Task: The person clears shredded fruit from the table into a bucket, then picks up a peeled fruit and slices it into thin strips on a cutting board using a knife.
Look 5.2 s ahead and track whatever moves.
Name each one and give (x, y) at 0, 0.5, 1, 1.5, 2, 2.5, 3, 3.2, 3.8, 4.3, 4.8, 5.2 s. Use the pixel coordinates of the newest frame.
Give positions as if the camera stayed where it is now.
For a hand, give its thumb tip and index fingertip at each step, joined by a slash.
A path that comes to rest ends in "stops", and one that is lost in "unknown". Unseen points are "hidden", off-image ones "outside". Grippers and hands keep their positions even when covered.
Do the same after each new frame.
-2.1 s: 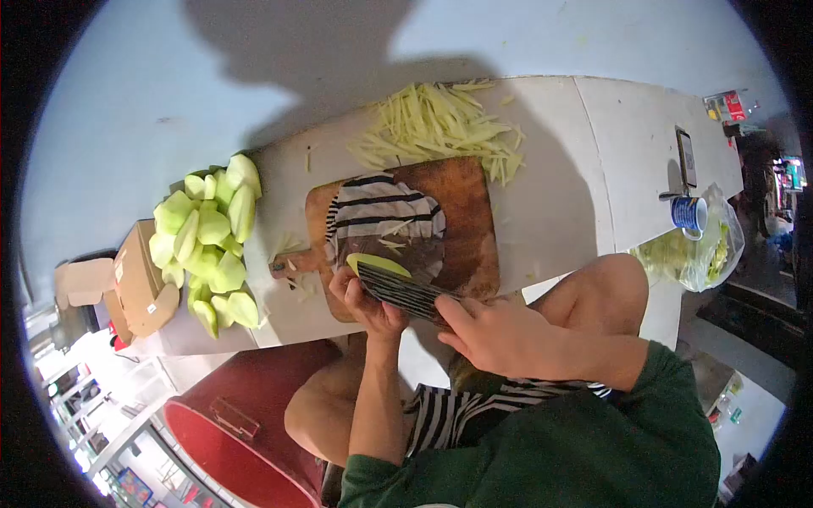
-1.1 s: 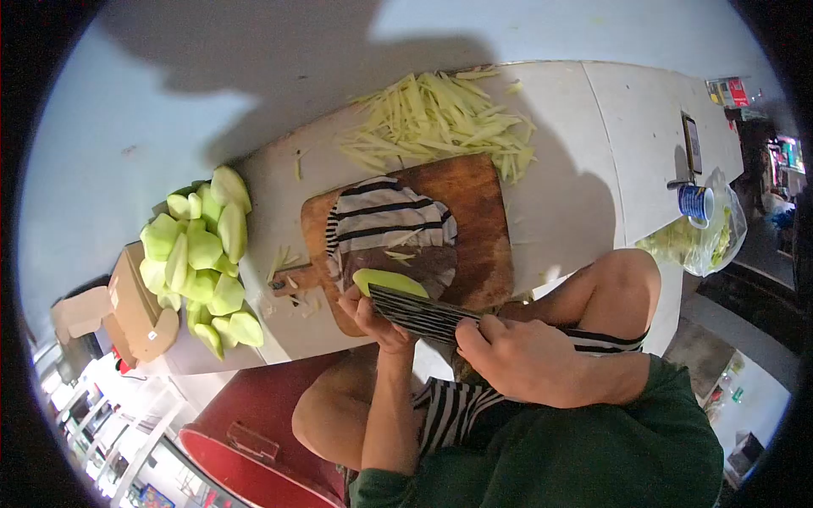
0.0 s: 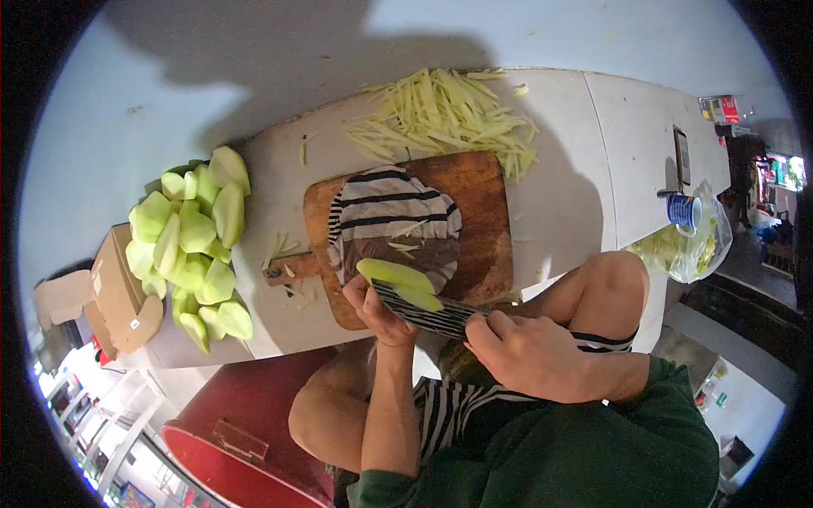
kitchen knife with dark ridged blade: (432, 312) (422, 293) (412, 284) (431, 317) (413, 288) (432, 283) (461, 222) (502, 190) (526, 216) (471, 266) (448, 256) (408, 261)
peeled green fruit piece: (395, 277) (394, 277) (394, 279) (395, 282) (396, 280) (404, 268) (411, 262) (427, 249) (417, 261) (412, 275) (408, 269) (408, 267)
left hand: (414, 294)/(376, 274) (415, 302)/(375, 277) (414, 301)/(381, 281) (413, 295)/(374, 274) (407, 295)/(378, 278) (402, 284)/(376, 263) (426, 275)/(388, 256) (451, 256)/(433, 220) (432, 286)/(445, 255) (412, 305)/(403, 277) (413, 294)/(411, 267) (408, 287)/(411, 261)
right hand: (475, 348)/(486, 327) (461, 328)/(474, 310) (444, 313)/(456, 299) (471, 352)/(483, 333) (443, 310)/(453, 293) (467, 315)/(481, 296) (502, 258)/(516, 235) (531, 229)/(542, 206) (556, 252)/(559, 220) (499, 289)/(494, 254) (468, 273)/(475, 254) (454, 270)/(447, 256)

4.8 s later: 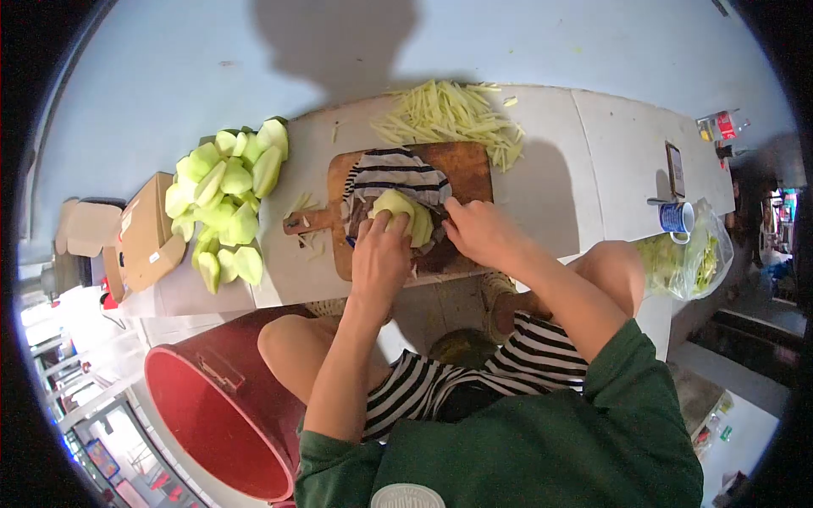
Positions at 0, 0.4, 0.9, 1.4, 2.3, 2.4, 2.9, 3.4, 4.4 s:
kitchen knife with dark ridged blade: (434, 210) (400, 203) (409, 196) (408, 201) (399, 208) (391, 210) (383, 212) (400, 211) (388, 219)
left hand: (404, 240)/(404, 215) (400, 233)/(405, 212) (402, 238)/(404, 220) (400, 241)/(404, 219) (399, 242)/(402, 220) (401, 242)/(403, 220) (398, 240)/(399, 223) (397, 241)/(398, 225) (401, 246)/(400, 232)
right hand: (450, 225)/(458, 211) (437, 214)/(432, 203) (441, 208)/(437, 197) (435, 214)/(431, 204) (431, 219)/(427, 207) (428, 223)/(424, 211) (421, 224)/(414, 212) (435, 221)/(431, 212) (423, 232)/(417, 222)

